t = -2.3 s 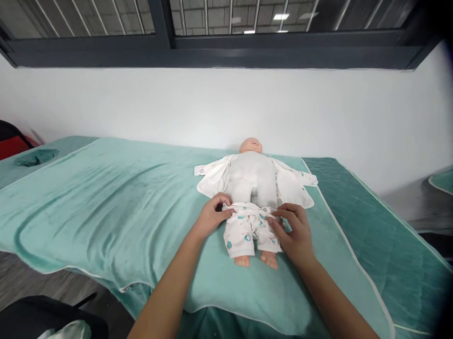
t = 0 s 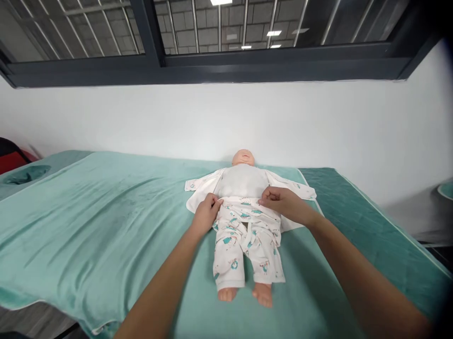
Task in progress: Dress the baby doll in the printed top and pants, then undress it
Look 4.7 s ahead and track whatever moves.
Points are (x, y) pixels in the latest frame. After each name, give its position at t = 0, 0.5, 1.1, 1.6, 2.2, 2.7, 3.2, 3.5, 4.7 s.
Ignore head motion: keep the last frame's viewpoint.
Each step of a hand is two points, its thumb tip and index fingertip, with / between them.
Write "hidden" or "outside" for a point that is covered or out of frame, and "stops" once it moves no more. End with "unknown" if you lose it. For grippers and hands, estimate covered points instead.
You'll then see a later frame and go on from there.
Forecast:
left hand: (222, 198)/(218, 203) (219, 196)/(215, 202) (216, 196)/(214, 201) (222, 200)/(219, 199) (227, 198)/(230, 192) (224, 197)/(226, 200) (232, 191)/(234, 188) (235, 191)/(233, 194) (228, 179)/(225, 184)
right hand: (261, 200)/(267, 205) (260, 192)/(264, 199) (267, 198)/(269, 196) (268, 202)/(266, 197) (263, 196)/(264, 190) (267, 195)/(267, 191) (257, 198)/(260, 194) (255, 197)/(260, 201) (267, 180)/(268, 183)

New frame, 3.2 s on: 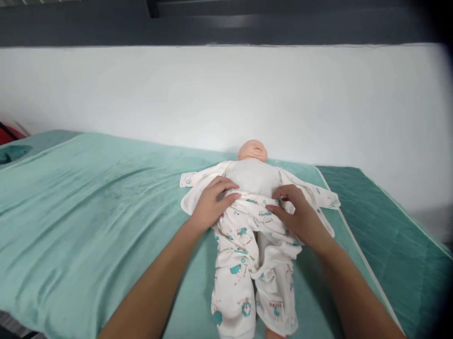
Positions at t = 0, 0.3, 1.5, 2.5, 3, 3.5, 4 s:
white printed baby pants: (253, 257) (253, 259) (253, 247) stops
left hand: (238, 195)/(240, 190) (241, 195)/(238, 197) (232, 177)/(228, 182) (227, 187)/(229, 183) (236, 189)/(239, 186) (230, 191)/(234, 186) (233, 202)/(241, 190)
right hand: (270, 205)/(274, 200) (267, 204)/(273, 209) (283, 182)/(283, 184) (276, 202)/(272, 190) (271, 198)/(264, 190) (275, 196)/(270, 188) (270, 197)/(266, 189)

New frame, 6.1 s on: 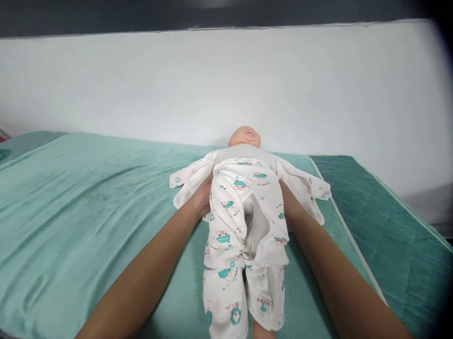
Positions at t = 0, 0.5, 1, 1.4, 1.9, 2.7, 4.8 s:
white printed baby pants: (244, 240) (235, 242) (245, 240) (244, 239) (242, 239) (245, 228) (230, 217)
right hand: (257, 182)/(251, 175) (257, 185)/(255, 186) (267, 179)/(266, 183) (272, 172)/(272, 172) (259, 177)/(264, 176) (255, 156)/(258, 161) (259, 185)/(257, 173)

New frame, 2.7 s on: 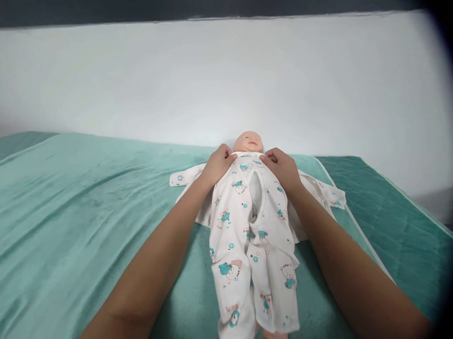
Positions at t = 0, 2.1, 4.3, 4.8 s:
white printed baby pants: (252, 237) (235, 226) (250, 236) (251, 221)
right hand: (261, 157)/(264, 163) (268, 190)/(265, 176) (272, 183)/(270, 179) (282, 180)/(274, 174)

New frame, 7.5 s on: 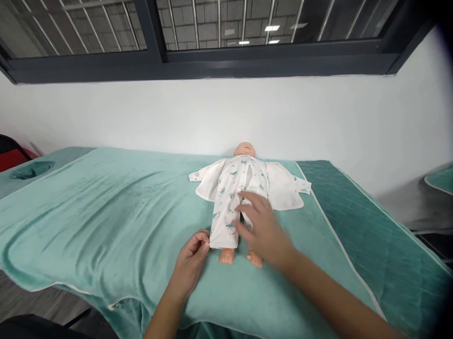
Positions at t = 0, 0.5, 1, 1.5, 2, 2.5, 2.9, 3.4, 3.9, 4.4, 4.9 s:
white printed baby pants: (239, 198) (241, 199) (241, 204) (245, 200) (248, 204) (247, 211) (246, 205) (246, 208) (245, 209) (244, 205) (244, 205)
left hand: (208, 242)/(208, 247) (214, 244)/(214, 249) (212, 253)/(213, 258) (257, 242)/(259, 237) (250, 252)/(253, 256) (235, 264)/(236, 250) (232, 259)/(228, 257) (220, 258)/(220, 261) (225, 202)/(228, 194) (232, 197)/(232, 185) (229, 198)/(229, 197)
right hand: (238, 219)/(235, 212) (231, 244)/(230, 249) (259, 249)/(250, 246) (269, 237)/(265, 236) (280, 264)/(277, 267) (276, 262)/(276, 265) (245, 253)/(238, 247) (253, 258)/(248, 255) (268, 214)/(262, 205) (259, 210)/(255, 205) (259, 212)/(254, 209)

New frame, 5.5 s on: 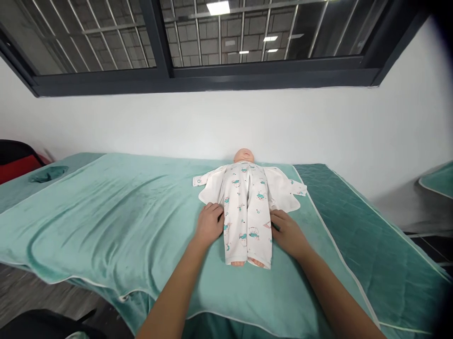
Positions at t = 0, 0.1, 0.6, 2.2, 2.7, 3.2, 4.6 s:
white printed baby top: (280, 188) (280, 188) (280, 189) (260, 188) (260, 187) (261, 188) (252, 191)
left hand: (223, 212)/(224, 219) (222, 209)/(222, 217) (206, 197)/(205, 197) (203, 173)/(202, 176) (208, 173)/(206, 174) (219, 174)/(217, 169) (242, 160)/(240, 162)
right hand: (269, 222)/(264, 225) (271, 223)/(266, 225) (284, 212)/(281, 209) (312, 138)/(314, 118) unknown

